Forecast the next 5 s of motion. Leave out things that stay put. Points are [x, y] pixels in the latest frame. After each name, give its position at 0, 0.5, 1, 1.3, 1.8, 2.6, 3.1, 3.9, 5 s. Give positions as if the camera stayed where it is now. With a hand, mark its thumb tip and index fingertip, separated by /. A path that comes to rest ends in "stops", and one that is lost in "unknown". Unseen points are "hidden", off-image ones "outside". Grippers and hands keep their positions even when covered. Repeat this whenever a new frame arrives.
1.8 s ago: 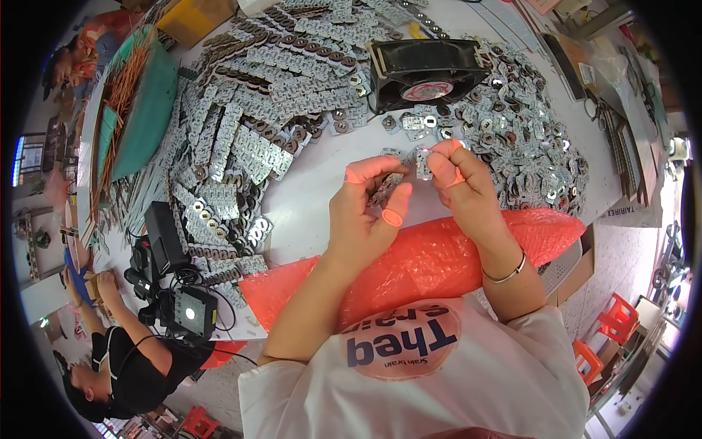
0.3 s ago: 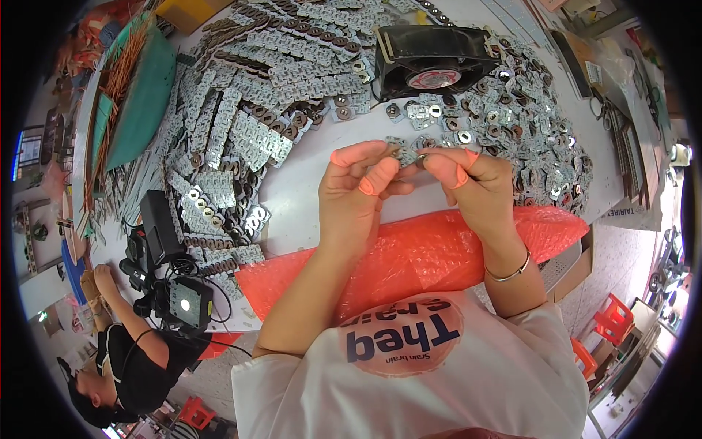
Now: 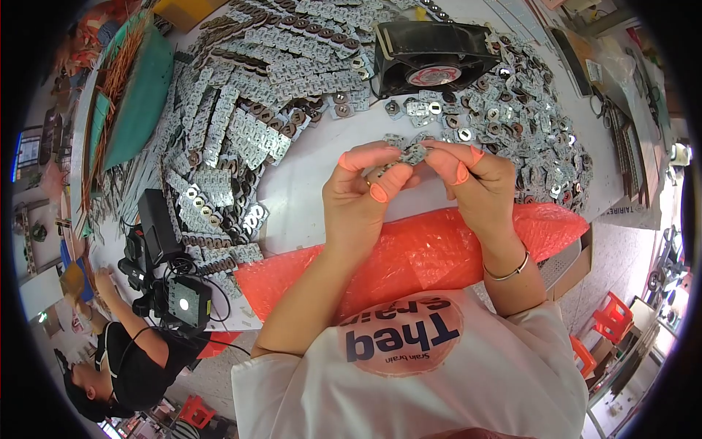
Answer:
strip of small LED circuit boards: [401, 157] [405, 176] [403, 170] [399, 166] [414, 168] [409, 161] [417, 184] [439, 173] hidden
left hand: [400, 171]/[387, 149] [412, 188]/[403, 165] [400, 182]/[384, 154] [400, 183]/[382, 157] [408, 185]/[395, 164] [400, 177]/[393, 152] [403, 182]/[403, 165] [429, 194]/[424, 171] [323, 160]/[317, 137]
right hand: [437, 158]/[427, 145] [441, 147]/[433, 158] [438, 156]/[437, 164] [430, 162]/[430, 170] [435, 156]/[434, 163] [434, 166]/[432, 162] [428, 172]/[423, 176] [489, 127]/[480, 134] [398, 150]/[387, 154]

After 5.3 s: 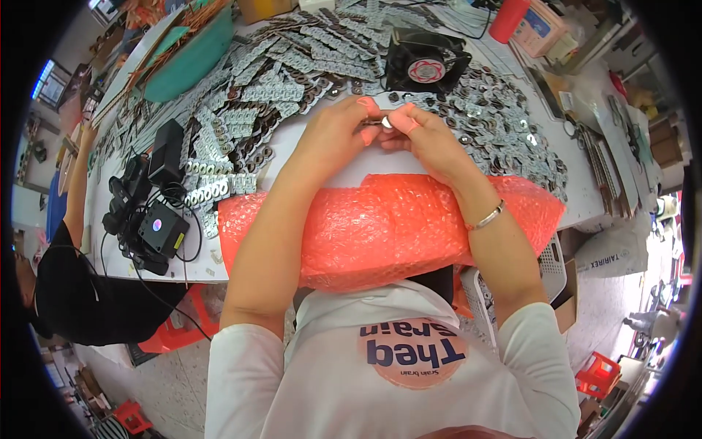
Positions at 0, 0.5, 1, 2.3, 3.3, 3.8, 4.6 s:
strip of small LED circuit boards: [371, 122] [380, 111] [384, 127] [384, 145] [380, 149] [376, 155] [379, 137]
silver coin cell battery: [387, 122] [407, 105] hidden [396, 147] [408, 146] [398, 155] hidden
left hand: [371, 136]/[372, 119] [374, 129]/[379, 102] [378, 140]/[376, 127] [376, 154]/[376, 143] [384, 155]/[379, 148] [382, 160]/[378, 158] [385, 147]/[383, 131]
right hand: [392, 115]/[382, 124] [414, 98]/[400, 101] [404, 115]/[400, 122] [401, 139]/[405, 148] [418, 143]/[420, 152] [407, 152]/[412, 155] [407, 136]/[412, 150]

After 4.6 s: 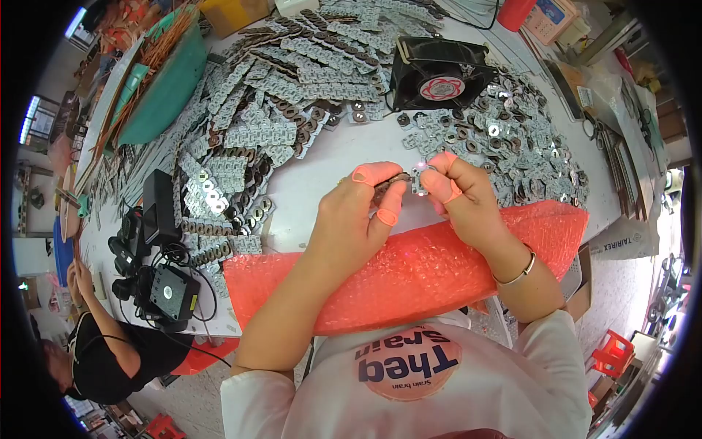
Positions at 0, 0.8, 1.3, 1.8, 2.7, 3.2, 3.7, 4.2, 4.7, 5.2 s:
strip of small LED circuit boards: [392, 181] [402, 185] [392, 198] [389, 196] [400, 189] [397, 187] [395, 193] [397, 192] [390, 183] [364, 189]
left hand: [400, 192]/[396, 175] [404, 195]/[407, 176] [398, 203]/[394, 186] [407, 206]/[401, 186] [405, 195]/[410, 181] [405, 193]/[409, 177] [394, 195]/[389, 181] [400, 198]/[400, 181] [397, 188]/[396, 172] [369, 195]/[367, 186]
right hand: [425, 179]/[430, 191] [440, 171]/[438, 176] [429, 199]/[432, 206] [437, 179]/[441, 193] [431, 172]/[433, 186] [436, 175]/[437, 191] [426, 195]/[424, 200] [433, 176]/[434, 189] [430, 178]/[430, 190] [449, 173]/[450, 172]

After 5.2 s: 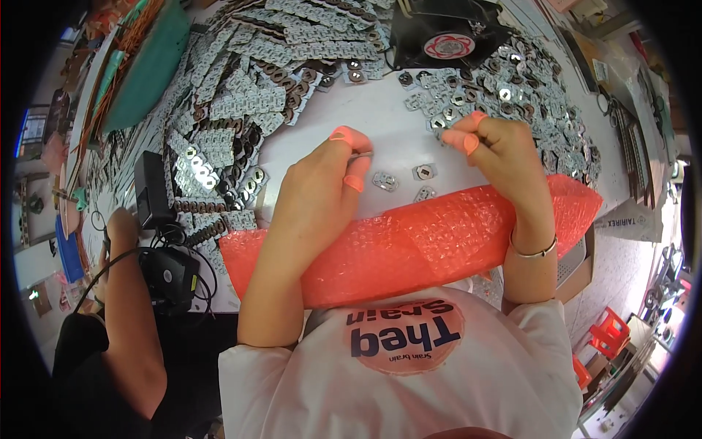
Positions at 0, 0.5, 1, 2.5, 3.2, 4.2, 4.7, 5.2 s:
strip of small LED circuit boards: [360, 156] [401, 181] [395, 142] [406, 145] [399, 154] [412, 146] [409, 153] [413, 163]
silver coin cell battery: hidden hidden hidden [426, 144] [414, 157] [425, 144] hidden hidden
left hand: [365, 162]/[363, 152] [406, 182]/[403, 174] [388, 135]/[382, 126] [400, 151]/[394, 135] [396, 162]/[389, 147] [400, 160]/[403, 144] [401, 161]/[406, 143] [403, 165]/[409, 147]
right hand: [453, 138]/[454, 136] [476, 120]/[480, 111] [456, 132]/[452, 134] [431, 146]/[438, 142] [417, 159]/[423, 162] [426, 142]/[429, 154] [436, 148]/[438, 151] [429, 163]/[430, 165]

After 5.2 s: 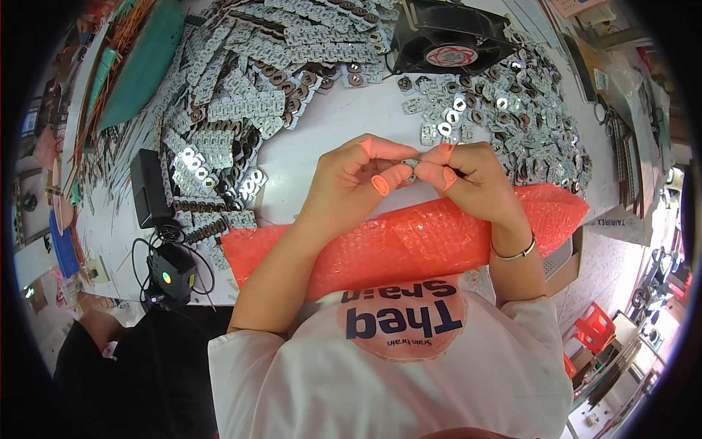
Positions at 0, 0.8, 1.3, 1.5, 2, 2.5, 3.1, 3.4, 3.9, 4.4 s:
strip of small LED circuit boards: [409, 168] [418, 151] hidden hidden hidden hidden hidden hidden hidden hidden
strip of small LED circuit boards: hidden hidden hidden [281, 84] [366, 136] [369, 147] [381, 165] [396, 183] [397, 160] [403, 155]
silver coin cell battery: hidden hidden [404, 169] [410, 154] [417, 149] [401, 162] [417, 165] hidden hidden hidden
left hand: [400, 170]/[406, 152] [409, 174]/[401, 150] [368, 132]/[368, 103] [303, 110]/[298, 87] [363, 153]/[363, 128] [382, 154]/[383, 133] [386, 166]/[384, 156] [398, 180]/[398, 167] [400, 170]/[398, 149] [400, 163]/[400, 145]
right hand: [425, 168]/[425, 169] [427, 144]/[422, 153] [421, 158]/[411, 161] [415, 160]/[409, 158] [424, 149]/[413, 149] [412, 156]/[401, 167] [422, 168]/[423, 168] [428, 173]/[424, 183] [425, 160]/[429, 168] [427, 155]/[428, 157]

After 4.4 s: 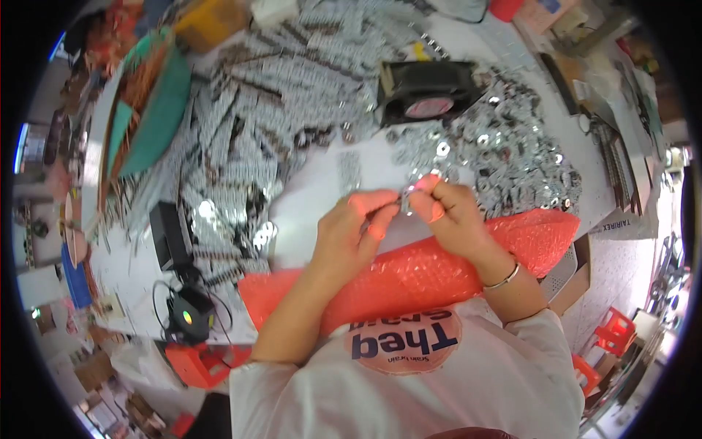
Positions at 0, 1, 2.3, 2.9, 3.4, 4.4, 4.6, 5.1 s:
strip of small LED circuit boards: [389, 204] [380, 203] [385, 202] [383, 197] [403, 199] [395, 205] [398, 202] [406, 201]
left hand: [387, 212]/[385, 197] [381, 211]/[378, 195] [388, 208]/[386, 192] [382, 206]/[383, 187] [391, 206]/[399, 195] [390, 215]/[387, 199] [390, 213]/[390, 200] [391, 210]/[393, 198]
right hand: [410, 201]/[412, 203] [404, 203]/[400, 200] [414, 191]/[417, 199] [418, 183]/[418, 198] [419, 185]/[416, 188] [413, 199]/[417, 207] [413, 202]/[417, 207] [414, 195]/[417, 205]

